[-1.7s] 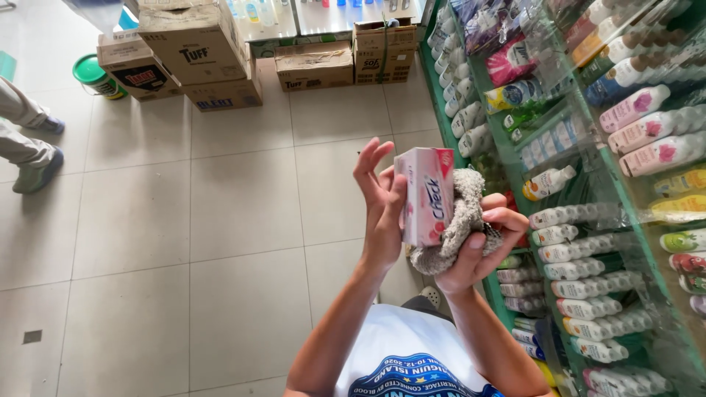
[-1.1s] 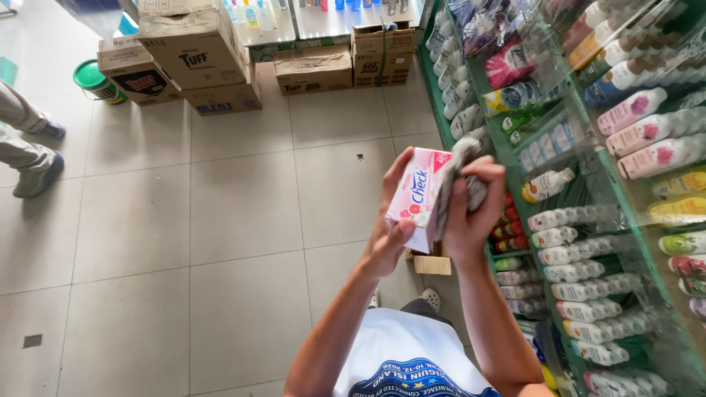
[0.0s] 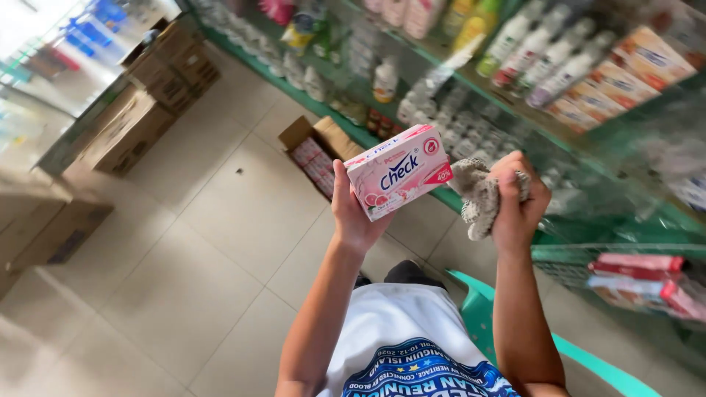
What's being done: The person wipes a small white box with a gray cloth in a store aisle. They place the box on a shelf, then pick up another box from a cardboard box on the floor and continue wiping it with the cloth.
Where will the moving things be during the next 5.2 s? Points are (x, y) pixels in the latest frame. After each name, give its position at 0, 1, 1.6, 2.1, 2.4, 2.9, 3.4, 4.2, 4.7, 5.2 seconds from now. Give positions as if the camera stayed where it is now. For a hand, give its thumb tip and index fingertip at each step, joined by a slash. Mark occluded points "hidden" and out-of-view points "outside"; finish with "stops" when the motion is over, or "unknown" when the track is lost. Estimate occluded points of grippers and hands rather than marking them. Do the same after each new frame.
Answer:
pink and white Check soap box: (398, 172) (681, 274) outside (688, 220) (697, 217) (652, 207) (630, 155) (646, 148) (643, 153) hidden
gray cloth: (479, 195) outside outside outside hidden hidden hidden hidden hidden (671, 196)
clear plastic shelf cover: (651, 121) (651, 121) (651, 121) (659, 107) (660, 94) (702, 75) outside outside outside (651, 148)
left hand: (331, 169)/(386, 151) (700, 230)/outside (619, 169)/(628, 126) (690, 171)/outside (661, 154)/outside (681, 187)/(676, 160) (643, 109)/(689, 96) (659, 98)/(703, 86) (656, 115)/(704, 102) (623, 190)/(668, 171)
right hand: (508, 172)/(488, 188) (702, 315)/outside outside (700, 240)/outside outside (660, 229)/(689, 202) (646, 171)/(665, 144) (606, 164)/(616, 127) (599, 161)/(611, 132) outside

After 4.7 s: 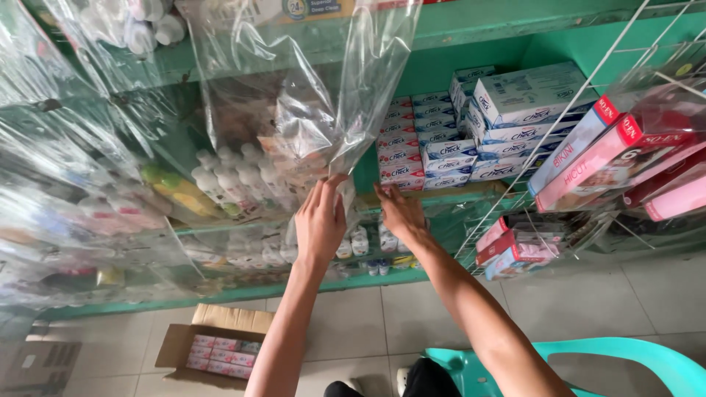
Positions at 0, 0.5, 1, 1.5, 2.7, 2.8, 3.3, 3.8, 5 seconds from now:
gray cloth: hidden (399, 233) (286, 301) (209, 383) (224, 350) (219, 349) (215, 341) (138, 392) outside
pink and white Check soap box: (239, 372) (239, 372) (239, 372) hidden (262, 380) (256, 385) (235, 365) outside outside
clear plastic shelf cover: (303, 105) (345, 224) (345, 224) (345, 224) hidden hidden hidden hidden hidden
left hand: (337, 196)/(347, 176) (383, 241)/(389, 214) (308, 316)/(263, 306) outside/(191, 396) (279, 370)/(256, 377) (268, 379)/(248, 382) (240, 363)/(221, 377) outside outside
right hand: (383, 207)/(372, 185) (404, 193)/(398, 199) (290, 266)/(278, 270) outside/(187, 370) (225, 367)/(216, 342) (219, 364)/(212, 340) (218, 353)/(207, 330) outside/(119, 388) outside

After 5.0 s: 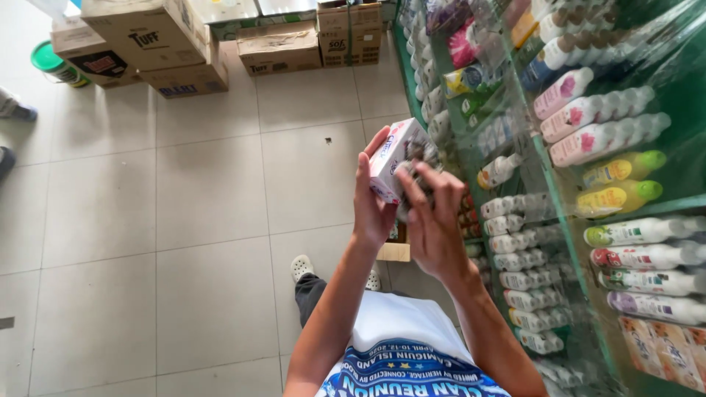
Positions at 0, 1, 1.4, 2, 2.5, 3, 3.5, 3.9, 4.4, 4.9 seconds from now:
gray cloth: (413, 179) (395, 201) (422, 180) (436, 169) (395, 189) (393, 176) (384, 195) (443, 143) (452, 168) (445, 176)
pink and white Check soap box: (395, 160) (396, 160) (394, 163) (394, 161) (410, 152) (416, 145) (419, 159) (403, 179) (409, 177) (400, 165)
left hand: (358, 158)/(382, 131) (357, 159)/(377, 127) (356, 158)/(378, 125) (363, 153)/(386, 121) (368, 153)/(391, 120) (374, 155)/(392, 129) (380, 161)/(400, 135) (377, 165)/(396, 134) (384, 163)/(410, 131) (371, 153)/(395, 119)
right hand: (411, 207)/(397, 171) (389, 215)/(395, 194) (417, 184)/(427, 166) (425, 169)/(438, 153) (387, 199)/(394, 175) (390, 183)/(401, 157) (374, 206)/(383, 184) (430, 151)/(446, 133) (439, 174)/(456, 156) (435, 181)/(449, 164)

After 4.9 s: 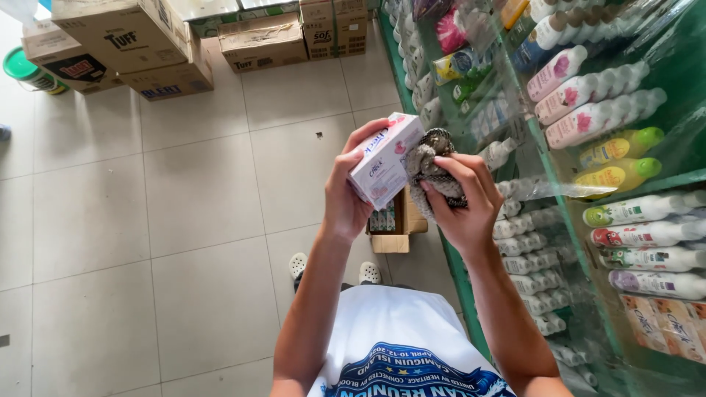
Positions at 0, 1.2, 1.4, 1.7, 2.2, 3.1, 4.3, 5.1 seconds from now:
gray cloth: (434, 172) (399, 176) (425, 148) (411, 149) (414, 146) (423, 147) (436, 156) (382, 193)
pink and white Check soap box: (387, 161) (401, 156) (389, 171) (383, 176) (383, 176) (383, 176) (389, 173) (395, 153)
left hand: (359, 151)/(381, 118) (368, 153)/(392, 121) (372, 154)/(392, 124) (372, 153)/(388, 124) (369, 156)/(386, 126) (367, 161)/(386, 128) (367, 165)/(389, 129) (357, 162)/(375, 127)
right hand: (424, 177)/(436, 159) (393, 186)/(402, 165) (413, 157)/(427, 136) (400, 164)/(413, 144) (406, 160)/(419, 140) (411, 151)/(426, 132) (425, 161)/(441, 139) (374, 202)/(381, 182)

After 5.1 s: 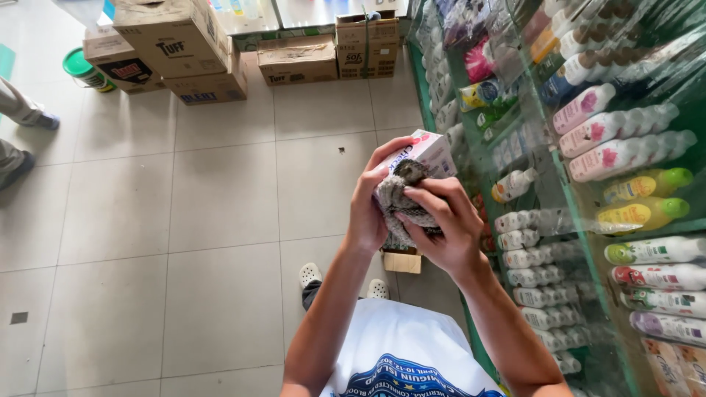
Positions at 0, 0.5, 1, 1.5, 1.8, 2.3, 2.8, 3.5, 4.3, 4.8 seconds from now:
gray cloth: (404, 201) (405, 178) (392, 191) (382, 203) (382, 200) (400, 185) (377, 211) (409, 180) (385, 208) (423, 170)
pink and white Check soap box: (419, 163) (382, 172) (399, 158) (398, 156) (395, 156) (378, 165) (382, 155) (379, 162) (386, 157) (381, 163)
left hand: (382, 168)/(402, 136) (365, 164)/(383, 131) (363, 171)/(386, 138) (364, 163)/(381, 129) (361, 167)/(377, 130) (348, 163)/(365, 125) (343, 159)/(359, 124) (351, 158)/(368, 123) stops
right hand: (394, 209)/(404, 190) (397, 180)/(410, 161) (392, 194)/(399, 175) (376, 217)/(386, 192) (379, 212)/(387, 190) (394, 191)/(405, 170) (372, 219)/(379, 198) (402, 184)/(414, 163) (378, 219)/(390, 197) (411, 174)/(430, 154)

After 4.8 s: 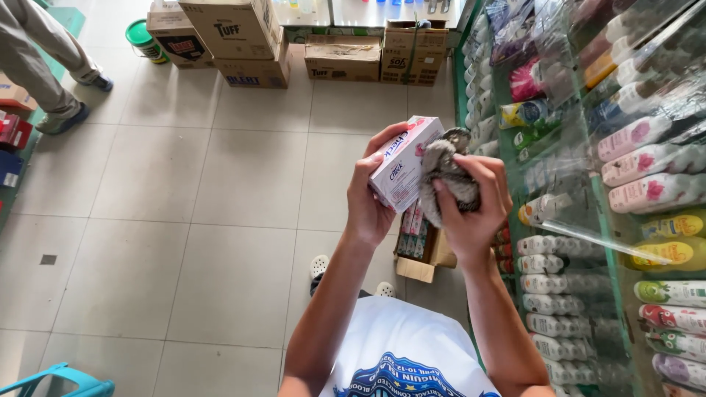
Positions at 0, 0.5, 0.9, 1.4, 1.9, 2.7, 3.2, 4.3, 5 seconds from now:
gray cloth: (447, 174) (418, 203) (431, 190) (416, 113) (357, 36) outside outside outside outside
pink and white Check soap box: (407, 163) (411, 160) (417, 155) (388, 97) (338, 20) outside outside outside outside
left hand: (377, 156)/(397, 122) (376, 155)/(395, 123) (384, 148)/(404, 118) (361, 93)/(375, 65) (308, 13)/outside outside outside outside outside
right hand: (434, 178)/(455, 160) (405, 211)/(421, 192) (422, 198)/(437, 179) (404, 120)/(418, 98) (349, 47)/(359, 20) outside outside outside outside

